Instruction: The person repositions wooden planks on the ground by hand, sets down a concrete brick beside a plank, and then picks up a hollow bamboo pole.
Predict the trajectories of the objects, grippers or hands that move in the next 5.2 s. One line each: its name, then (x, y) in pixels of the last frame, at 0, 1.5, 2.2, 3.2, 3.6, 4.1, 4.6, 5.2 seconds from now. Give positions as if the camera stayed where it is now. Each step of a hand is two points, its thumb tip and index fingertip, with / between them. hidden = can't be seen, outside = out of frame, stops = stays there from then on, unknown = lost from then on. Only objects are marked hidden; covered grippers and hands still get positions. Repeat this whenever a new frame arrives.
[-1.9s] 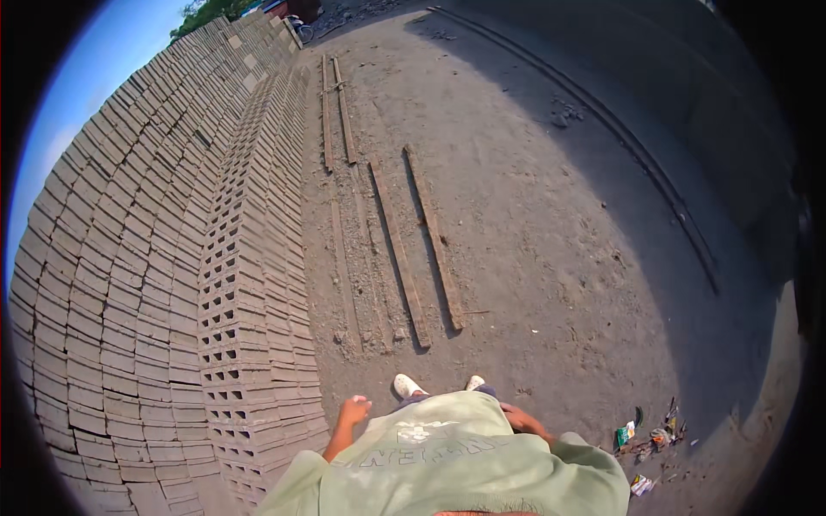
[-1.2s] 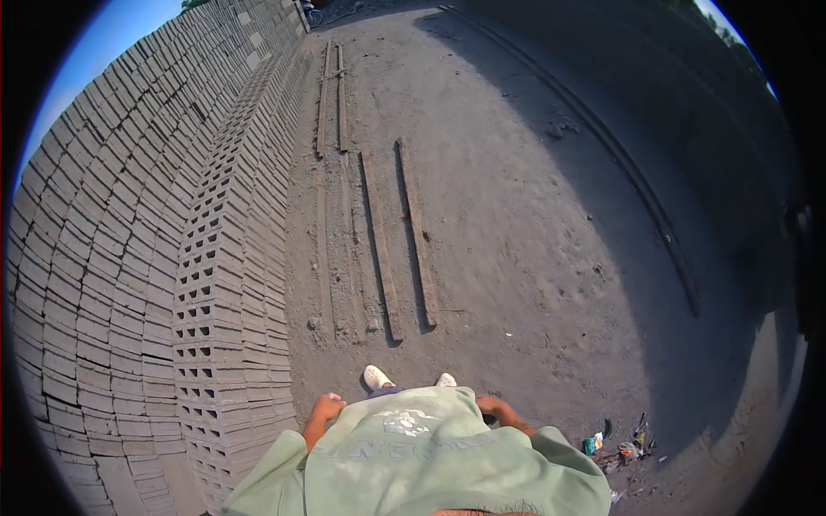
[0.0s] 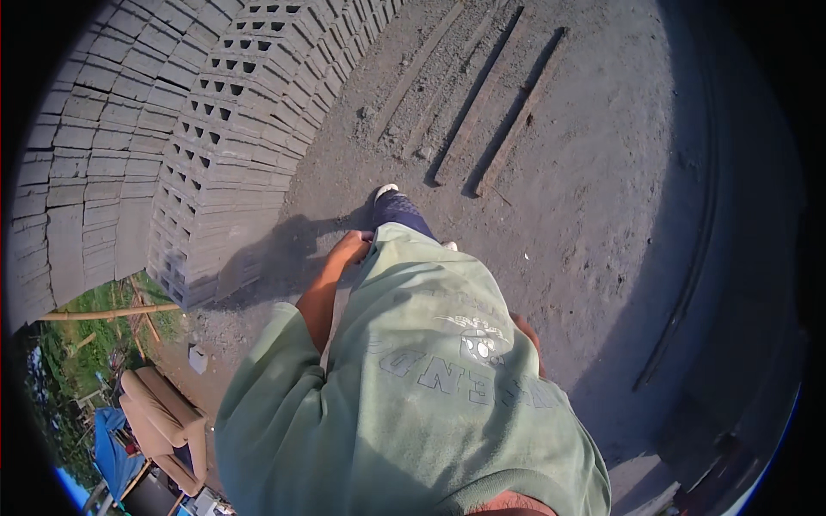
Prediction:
left hand: (376, 243)/(377, 245) (345, 216)/(358, 203) (350, 197)/(365, 194) (303, 227)/(308, 230) (324, 256)/(330, 259) stops
right hand: (495, 320)/(496, 313) (369, 193)/(373, 189) (423, 204)/(429, 214) (458, 272)/(458, 277) (466, 282)/(462, 285) (465, 285)/(460, 288) (459, 287)/(455, 289) (464, 293)/(459, 295)

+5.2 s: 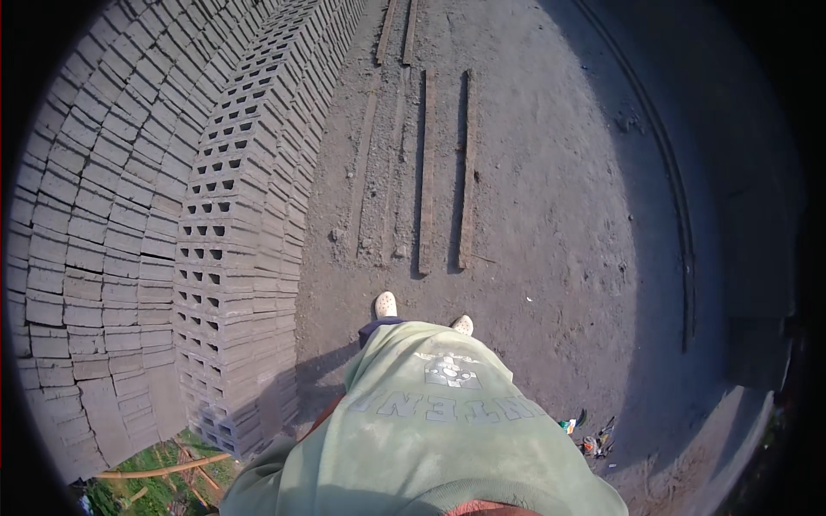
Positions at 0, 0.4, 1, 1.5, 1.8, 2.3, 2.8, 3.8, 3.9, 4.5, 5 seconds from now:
rough knotted wooden plank: (470, 168) (470, 168) (470, 168) (470, 168) (466, 180) (475, 185) stops
left hand: (353, 379)/(356, 380) (358, 331)/(356, 331) (423, 342)/(420, 341) (423, 240)/(412, 237) (431, 253)/(414, 243) (443, 258)/(428, 248) (437, 240)/(420, 229) (439, 267)/(424, 260) (439, 267)/(424, 260) (441, 268)/(426, 263) (442, 257)/(426, 246)
right hand: (484, 361)/(481, 364) (513, 361)/(500, 368) (504, 346)/(499, 356) (461, 256)/(471, 253) (455, 247)/(477, 234) (470, 256)/(484, 241) (461, 253)/(473, 236) (465, 269)/(481, 256) (465, 268)/(481, 256) (463, 266)/(480, 255) (465, 253)/(484, 245)

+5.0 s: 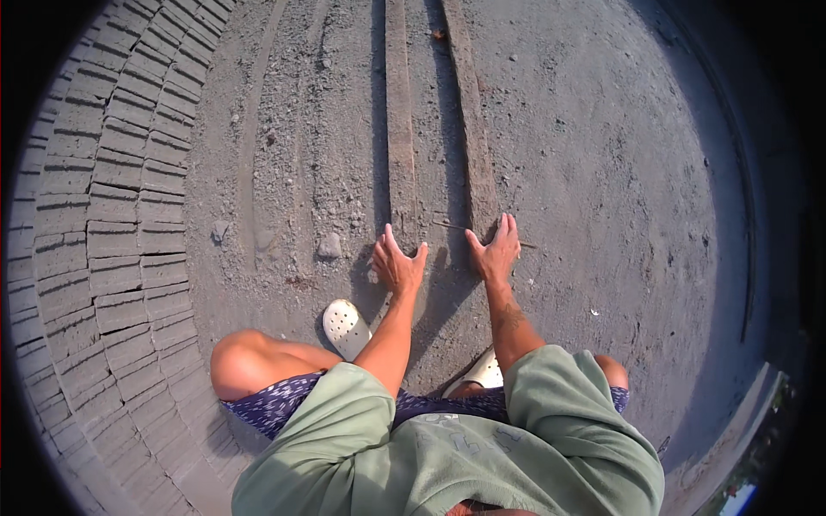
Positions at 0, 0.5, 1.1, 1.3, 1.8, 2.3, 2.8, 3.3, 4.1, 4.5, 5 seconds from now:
flat straight wooden plank: (400, 97) outside stops
rough knotted wooden plank: (471, 101) (442, 4) stops
left hand: (422, 247)/(385, 227) (407, 241)/(385, 225) (189, 355)/(202, 364) (180, 365)/(194, 379) (333, 7)/(330, 38) outside unknown
right hand: (469, 233)/(507, 215) (493, 233)/(534, 220) (550, 492)/(565, 457) (633, 411)/(626, 403) (715, 109)/(703, 111) (686, 1)/(682, 5) unknown

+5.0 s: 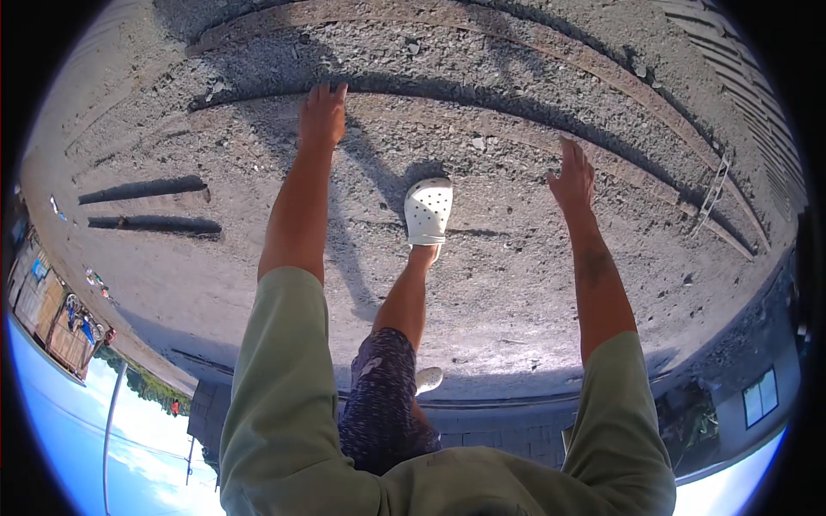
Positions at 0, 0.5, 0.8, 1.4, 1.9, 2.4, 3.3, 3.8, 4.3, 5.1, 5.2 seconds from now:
mottled cement-stained wooden plank: (445, 114) (443, 154) (447, 244) (471, 194) (471, 194) (437, 199) (413, 229) (409, 232) (433, 238) (406, 224) (401, 225)
left hand: (339, 106)/(344, 86) (312, 161)/(329, 129) (282, 268)/(302, 201) (285, 405)/(243, 375) (358, 248)/(356, 224) (365, 214)/(373, 195) (346, 235)/(352, 222) (325, 224)/(333, 212) (314, 234)/(324, 218) (323, 223)/(331, 207) (322, 224)/(330, 208)
right hand: (553, 172)/(566, 140) (565, 187)/(561, 151) (602, 311)/(592, 250) (629, 419)/(674, 424) (525, 317)/(540, 305) (529, 231)/(540, 202) (518, 264)/(519, 248) (496, 256)/(494, 239) (527, 247)/(526, 231) (537, 248)/(539, 229) (535, 246)/(537, 227)

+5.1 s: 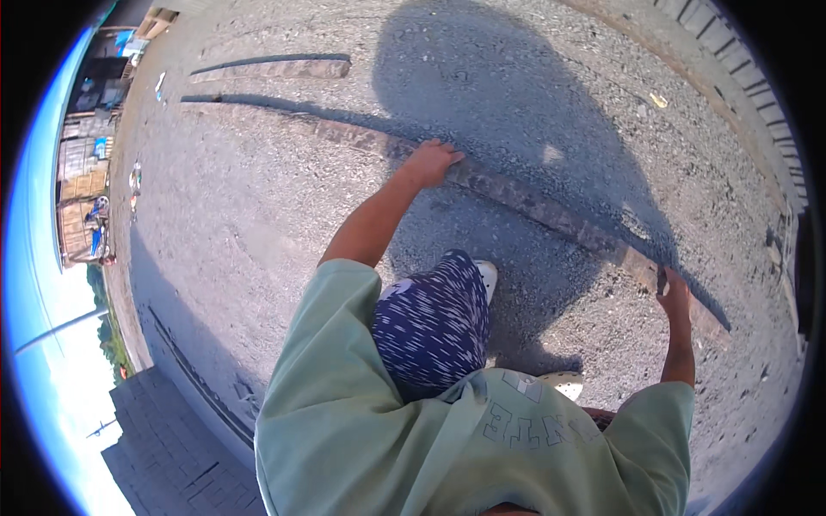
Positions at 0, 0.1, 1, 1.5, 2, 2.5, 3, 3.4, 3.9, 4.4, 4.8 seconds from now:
mottled cement-stained wooden plank: (536, 206) (527, 209) (525, 206) (569, 227) (587, 238) stops
cracked brown wooden plank: (671, 54) (671, 54) (671, 54) (671, 54) (671, 54) (671, 54) (671, 54) (692, 56) (708, 74) (709, 68) (703, 51)
left hand: (434, 173)/(454, 156) (432, 175)/(451, 159) (434, 180)/(454, 159) (390, 169)/(412, 142) (393, 165)/(410, 142) (407, 148)/(417, 121) (544, 56)/(552, 43) (611, 25)/(609, 6) (605, 37)/(613, 22) (605, 45)/(603, 24) (586, 25)/(589, 4)
right hand: (656, 291)/(661, 261) (653, 291)/(659, 260) (652, 293)/(659, 262) (654, 290)/(663, 262) (661, 294)/(663, 268) (626, 242)/(649, 218) (633, 147)/(653, 143) (628, 146)/(646, 140) (631, 149)/(647, 144) (631, 150)/(646, 144) (627, 144)/(643, 138)

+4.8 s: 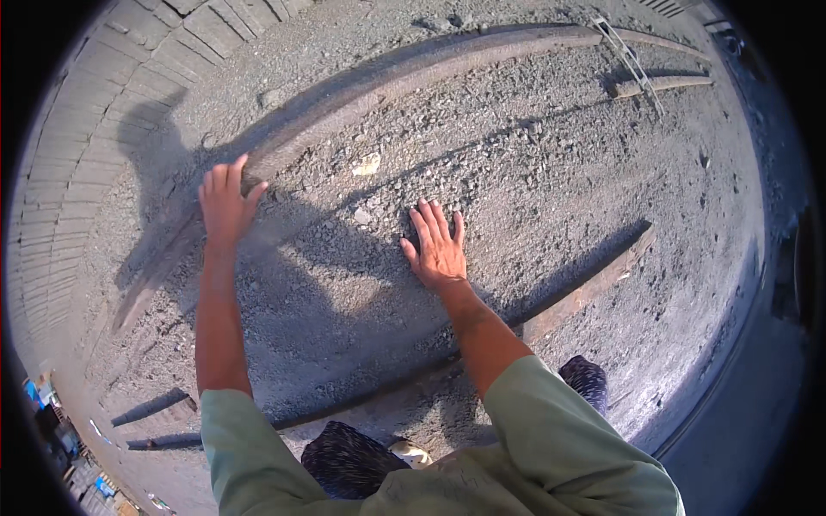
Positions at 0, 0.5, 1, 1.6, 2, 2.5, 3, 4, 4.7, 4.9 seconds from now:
cracked brown wooden plank: (336, 114) (345, 118) (352, 117) (307, 341) outside (289, 434) (330, 306) (342, 326) (335, 319) (335, 318)
left hand: (254, 189)/(233, 158) (266, 200)/(253, 162) (292, 185)/(272, 149) (193, 436)/(159, 419) (259, 483)/(234, 481) (330, 426)/(310, 425) (404, 316)/(395, 287) (326, 354)/(300, 335) (317, 344)/(291, 327) (319, 342)/(292, 323)
right hand: (406, 244)/(416, 212) (416, 239)/(426, 210) (412, 238)/(424, 208) (407, 236)/(424, 203) (410, 284)/(414, 249) (556, 260)/(554, 236) (598, 219)/(591, 192) (541, 220)/(519, 190) (535, 218)/(518, 193) (540, 218)/(525, 197)

